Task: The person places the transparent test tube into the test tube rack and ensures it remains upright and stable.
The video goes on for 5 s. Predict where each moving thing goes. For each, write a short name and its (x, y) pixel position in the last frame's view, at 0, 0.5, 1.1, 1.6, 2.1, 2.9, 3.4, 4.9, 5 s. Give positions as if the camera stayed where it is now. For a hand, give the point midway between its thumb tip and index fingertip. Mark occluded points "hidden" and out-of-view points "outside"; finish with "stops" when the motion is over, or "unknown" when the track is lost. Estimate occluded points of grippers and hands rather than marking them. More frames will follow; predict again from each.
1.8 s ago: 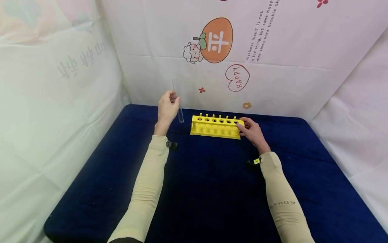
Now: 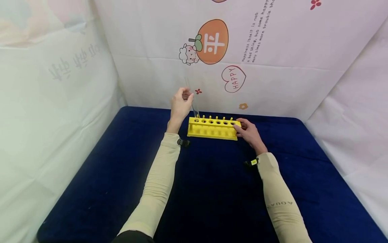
transparent test tube: (192, 99) (191, 101) (194, 105) (197, 107) (198, 110) (199, 113) stops
left hand: (196, 92) (195, 94) (198, 97) (201, 100) (203, 102) (204, 106) (203, 109) stops

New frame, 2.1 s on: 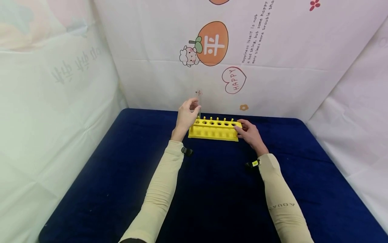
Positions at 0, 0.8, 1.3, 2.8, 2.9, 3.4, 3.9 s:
left hand: (204, 103) (204, 107) (204, 110) (203, 111) (202, 111) (201, 112) (200, 115)

